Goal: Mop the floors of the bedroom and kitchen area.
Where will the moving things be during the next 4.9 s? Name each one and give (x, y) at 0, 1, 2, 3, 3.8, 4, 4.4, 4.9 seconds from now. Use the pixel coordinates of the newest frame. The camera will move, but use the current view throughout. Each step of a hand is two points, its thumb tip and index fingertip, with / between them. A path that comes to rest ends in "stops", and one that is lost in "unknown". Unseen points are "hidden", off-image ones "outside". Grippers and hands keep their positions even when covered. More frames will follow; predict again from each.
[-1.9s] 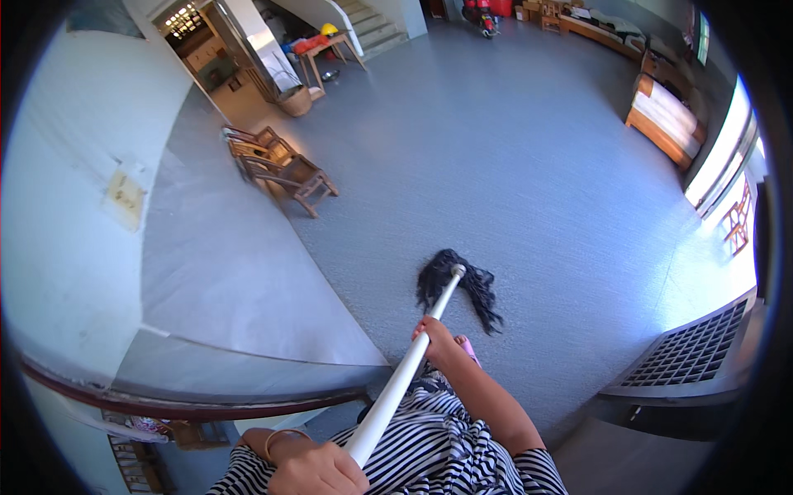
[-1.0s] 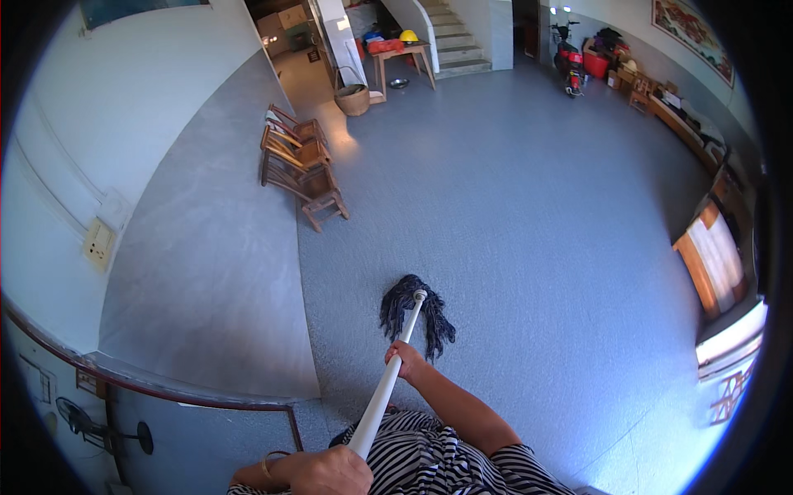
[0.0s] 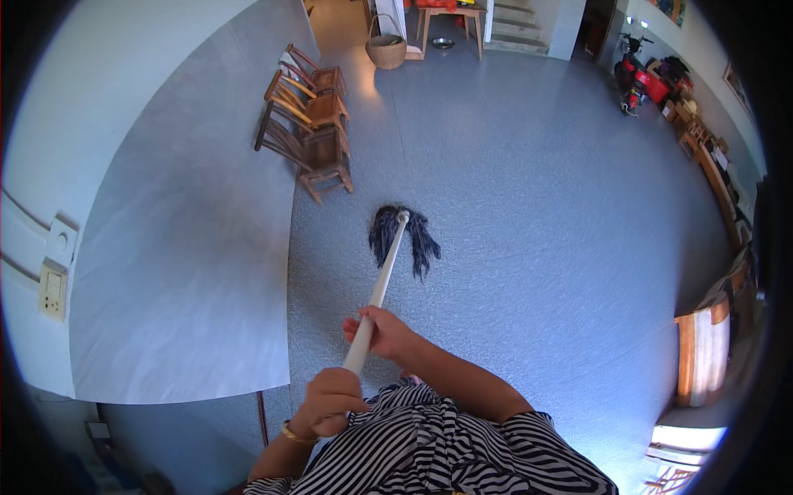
string mop with white handle: (387, 270) (394, 108) (370, 51) (352, 26) (350, 14) (350, 11) (346, 8) (337, 4)
left hand: (354, 411)/(363, 406) (393, 130)/(399, 140) (374, 61)/(378, 63) (356, 29)/(358, 30) (351, 15)/(353, 16) (351, 12)/(353, 14) (347, 10)/(349, 10) (336, 4)/(338, 5)
right hand: (368, 307)/(362, 313) (386, 145)/(387, 148) (367, 75)/(369, 76) (351, 43)/(354, 42) (347, 26)/(349, 26) (347, 23)/(348, 23) (344, 20)/(345, 20) (335, 14)/(335, 14)

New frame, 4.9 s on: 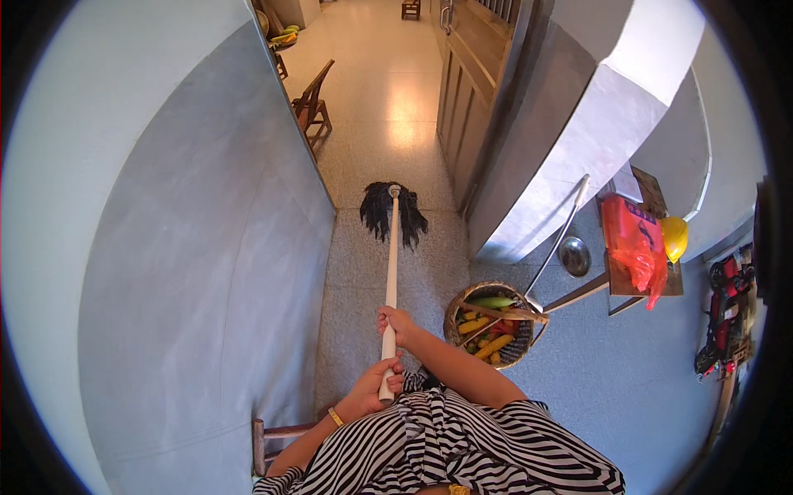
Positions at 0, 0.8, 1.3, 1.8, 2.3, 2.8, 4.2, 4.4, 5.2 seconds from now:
string mop with white handle: (393, 264) (383, 132) (368, 95) (341, 68) (324, 66) (338, 50) (365, 53) (357, 61) (331, 119)
left hand: (396, 361)/(400, 356) (384, 177)/(390, 178) (363, 119)/(368, 121) (325, 89)/(336, 91) (299, 88)/(305, 87) (299, 84)/(306, 84) (355, 73)/(356, 77) (337, 87)/(341, 91) (236, 104)/(230, 120)
right hand: (379, 310)/(381, 315) (371, 173)/(374, 175) (358, 125)/(359, 129) (287, 38)/(284, 46) (210, 11)/(196, 24) (212, 13)/(202, 34) (415, 117)/(414, 120) (404, 112)/(405, 115) (319, 161)/(319, 167)

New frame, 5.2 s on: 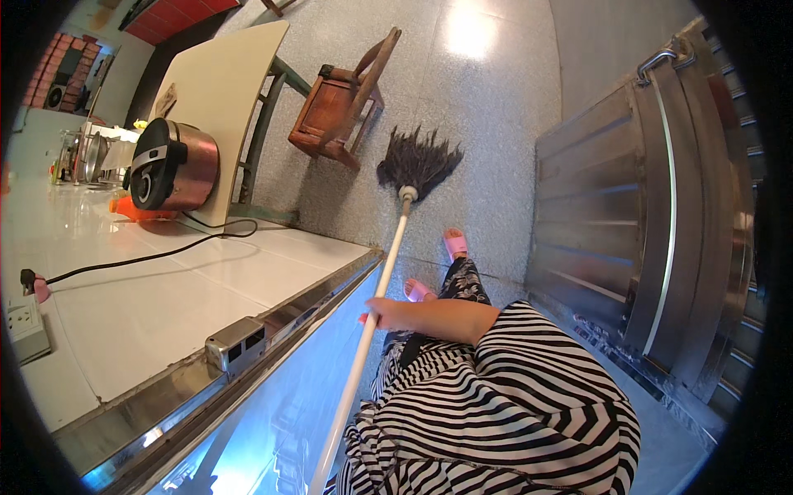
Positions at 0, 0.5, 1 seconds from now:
string mop with white handle: (392, 257) (430, 219) (523, 122)
left hand: outside outside/(280, 481) (441, 290)/(425, 250)
right hand: (368, 302)/(369, 306) (394, 259)/(395, 262) (481, 142)/(479, 146)

